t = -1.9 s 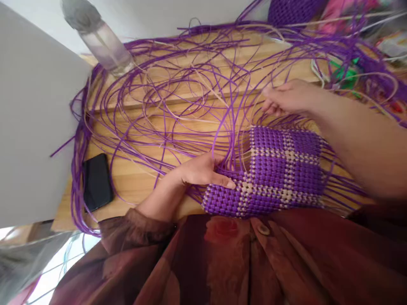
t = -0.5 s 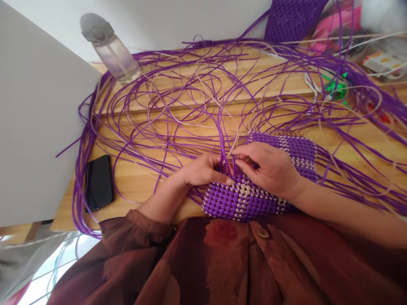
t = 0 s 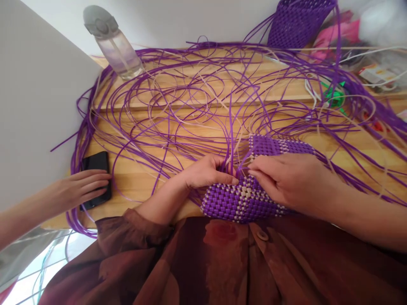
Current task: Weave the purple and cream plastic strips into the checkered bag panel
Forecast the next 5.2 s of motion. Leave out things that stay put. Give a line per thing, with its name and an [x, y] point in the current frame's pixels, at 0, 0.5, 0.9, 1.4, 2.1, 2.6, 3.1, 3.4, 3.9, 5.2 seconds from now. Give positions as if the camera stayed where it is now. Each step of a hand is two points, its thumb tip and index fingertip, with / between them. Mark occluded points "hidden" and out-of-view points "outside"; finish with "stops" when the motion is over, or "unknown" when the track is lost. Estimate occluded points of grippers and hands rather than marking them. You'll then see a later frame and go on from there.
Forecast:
purple and cream woven bag panel: [261, 186] [262, 187] [262, 189] [260, 185] [262, 185] [260, 188] [259, 187] [260, 188] [261, 186] [262, 178]
purple plastic weaving strip: [244, 165] [240, 173] [233, 170] [251, 164] [239, 166] [242, 169] [243, 173] [252, 174] [255, 175] [248, 195]
left hand: [239, 185]/[237, 181] [242, 189]/[239, 181] [246, 186]/[239, 179] [247, 186]/[236, 180] [249, 186]/[238, 177] [247, 187]/[236, 170] [242, 177]/[236, 175] [243, 175]/[236, 174] [248, 177]/[239, 177] [246, 179]/[237, 178]
right hand: [255, 173]/[254, 175] [241, 176]/[242, 180] [239, 173]/[233, 174] [260, 170]/[257, 178] [246, 165]/[242, 168] [248, 169]/[244, 171] [249, 173]/[249, 177] [245, 177]/[244, 175] [245, 177]/[248, 179] [260, 192]/[255, 203]

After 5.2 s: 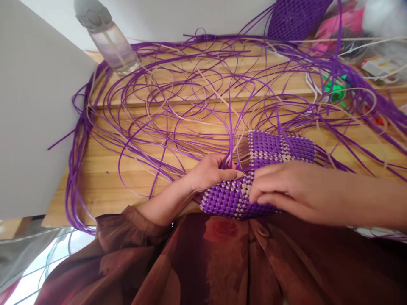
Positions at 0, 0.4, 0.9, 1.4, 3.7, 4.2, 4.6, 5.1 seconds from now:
purple plastic weaving strip: [248, 191] [244, 165] [253, 169] [244, 171] hidden hidden hidden [225, 159]
left hand: [246, 175]/[237, 174] [247, 169]/[244, 171] [248, 175]/[239, 174] [248, 178]/[235, 174] [246, 172]/[232, 173] [244, 172]/[232, 172] [247, 175]/[238, 172] [245, 176]/[241, 163]
right hand: [260, 187]/[255, 198] [247, 162]/[246, 171] [261, 171]/[260, 173] [248, 174]/[245, 177] unknown

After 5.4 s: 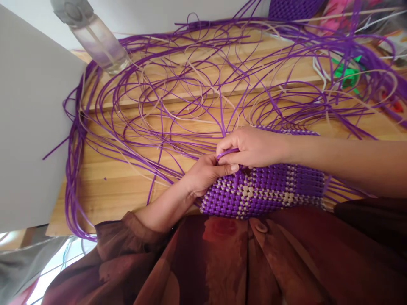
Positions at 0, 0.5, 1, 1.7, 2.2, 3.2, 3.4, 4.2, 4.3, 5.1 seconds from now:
purple plastic weaving strip: [226, 153] [235, 164] [217, 133] [208, 120] [219, 142] [242, 188] [242, 188] [242, 189] [242, 189] [245, 100]
left hand: [242, 168]/[240, 162] [241, 171]/[231, 170] [240, 177]/[236, 162] [242, 179]/[234, 172] unknown
right hand: [221, 162]/[222, 165] [252, 164]/[253, 157] [214, 166]/[211, 162] [195, 152]/[204, 158] unknown

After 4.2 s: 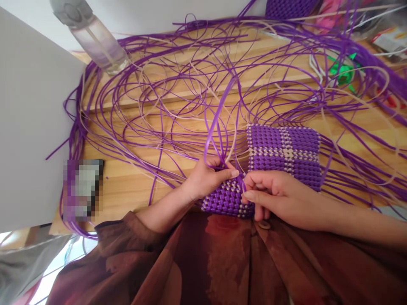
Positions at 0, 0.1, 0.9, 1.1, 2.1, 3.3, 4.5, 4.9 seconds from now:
purple and cream woven bag panel: [267, 168] [267, 167] [268, 172] [266, 172] [263, 183] [259, 179] [259, 181] [261, 182]
purple plastic weaving strip: [242, 185] [242, 184] [244, 98] [234, 93] [229, 159] [225, 143] [235, 163] [230, 164]
left hand: [242, 172]/[235, 174] [242, 173]/[236, 173] [242, 173]/[235, 176] [238, 174]/[234, 173] [232, 181]/[233, 172] [233, 176]/[232, 170] [236, 178]/[232, 175] [238, 178]/[234, 173]
right hand: [241, 194]/[246, 201] [242, 196]/[250, 202] [239, 96]/[243, 104] [235, 99]/[237, 104] [233, 166]/[234, 167] [232, 147]/[225, 142] [238, 158]/[243, 162] [230, 164]/[234, 169]

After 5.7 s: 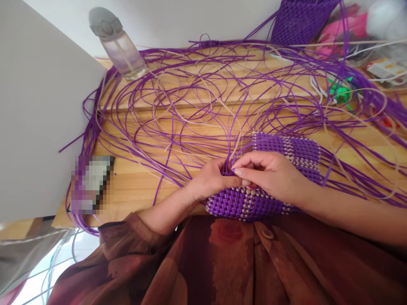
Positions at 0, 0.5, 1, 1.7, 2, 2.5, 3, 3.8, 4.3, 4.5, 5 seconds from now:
purple and cream woven bag panel: [267, 185] [266, 186] [266, 185] [266, 185] [269, 180] [265, 183] [266, 183] [267, 177] [266, 180] [267, 176] [268, 177]
purple plastic weaving strip: [233, 168] [236, 168] [249, 174] [235, 157] [224, 164] [243, 169] [242, 170] [259, 172] [247, 173] [253, 205] [259, 189]
right hand: [234, 171]/[233, 173] [241, 167]/[234, 167] [254, 169]/[252, 175] [240, 163]/[246, 166] [224, 165]/[234, 162] [250, 167]/[247, 169] [248, 173]/[248, 177] [248, 174]/[248, 178] [254, 178]/[250, 175] [257, 204]/[257, 200] [282, 195]/[268, 200]

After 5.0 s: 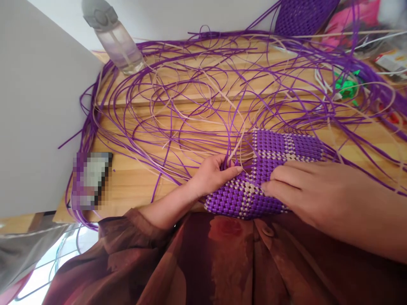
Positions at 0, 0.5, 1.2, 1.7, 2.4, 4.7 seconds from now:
purple plastic weaving strip: [258, 186] [241, 159] [254, 188] [243, 167] [238, 163] [226, 149]
right hand: [281, 192]/[266, 197] [246, 159]/[246, 165] [263, 190]/[262, 193] [248, 166]/[249, 170] [244, 164]/[245, 164] [228, 153]/[233, 154]

